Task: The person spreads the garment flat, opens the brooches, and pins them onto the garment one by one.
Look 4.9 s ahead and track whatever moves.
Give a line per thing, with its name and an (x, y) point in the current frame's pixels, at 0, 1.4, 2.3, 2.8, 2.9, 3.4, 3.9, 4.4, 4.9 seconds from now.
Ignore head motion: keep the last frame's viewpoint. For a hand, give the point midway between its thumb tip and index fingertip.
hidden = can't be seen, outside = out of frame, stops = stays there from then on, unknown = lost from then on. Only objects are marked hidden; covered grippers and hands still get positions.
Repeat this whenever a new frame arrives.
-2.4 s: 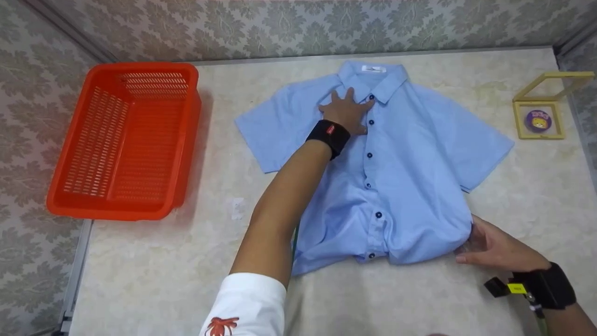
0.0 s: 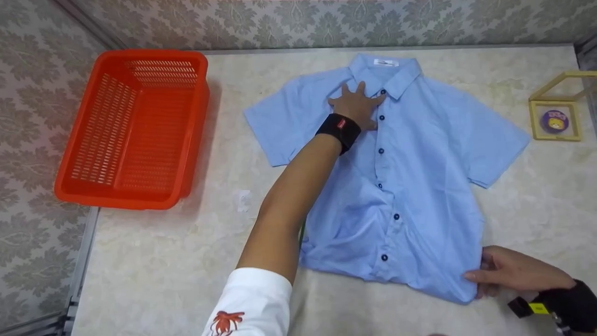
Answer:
left hand: (378, 109) (377, 108) (326, 177) (309, 237) (311, 246) (305, 250) (308, 262) (303, 284) (283, 272)
right hand: (459, 269) (397, 100) (398, 98) (398, 98) (399, 98) (364, 99) unknown

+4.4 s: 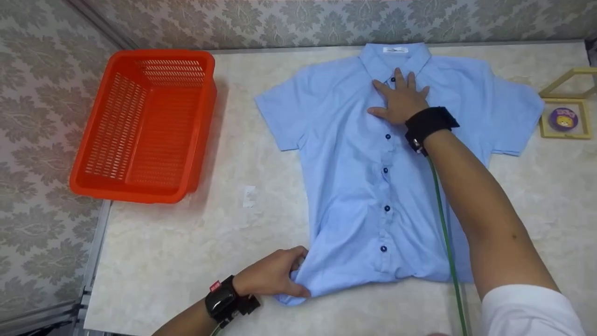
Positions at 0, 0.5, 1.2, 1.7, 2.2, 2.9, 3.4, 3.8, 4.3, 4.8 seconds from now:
light blue short-sleeved shirt: (390, 166) (387, 165) (386, 165) (385, 169) (375, 169) stops
left hand: (306, 278) (286, 266) (285, 148) (283, 139) (270, 139) (344, 131) (389, 134) unknown
right hand: (365, 94) (366, 91) (446, 92) (476, 114) (471, 111) (466, 197) (458, 232) (456, 256) (463, 263) unknown

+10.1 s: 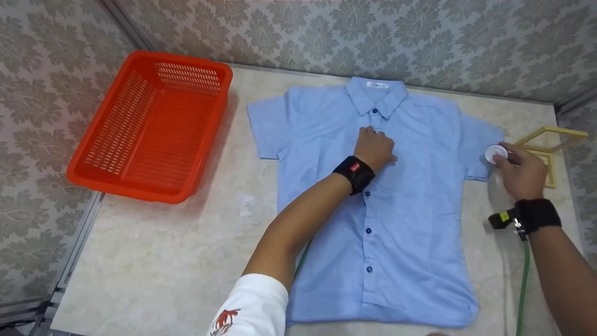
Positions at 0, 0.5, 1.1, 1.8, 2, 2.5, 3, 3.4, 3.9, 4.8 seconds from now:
round purple brooch: (496, 155) (433, 147) (430, 138) (419, 137) (415, 137) (412, 136) (412, 133) stops
left hand: (385, 154) (389, 143) (392, 136) (397, 130) (396, 130) (397, 130) (396, 130) (395, 131) (395, 135) (398, 138)
right hand: (490, 148) (428, 140) (420, 133) (409, 133) (407, 134) (405, 133) (405, 130) stops

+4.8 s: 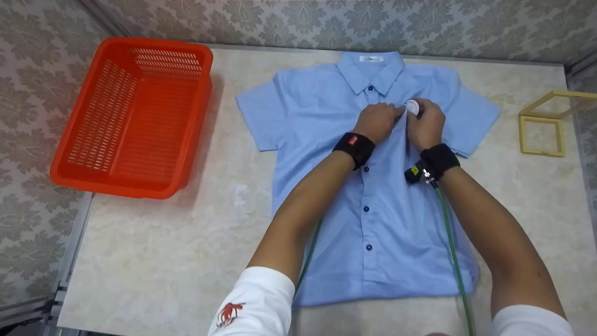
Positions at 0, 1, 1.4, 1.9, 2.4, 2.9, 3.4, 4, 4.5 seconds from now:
left hand: (395, 113) (395, 116) (394, 114) (395, 118) (394, 121) (382, 121) stops
right hand: (406, 104) (401, 105) (402, 106) (404, 107) (405, 104) (395, 103) (394, 104) (397, 104) (393, 111)

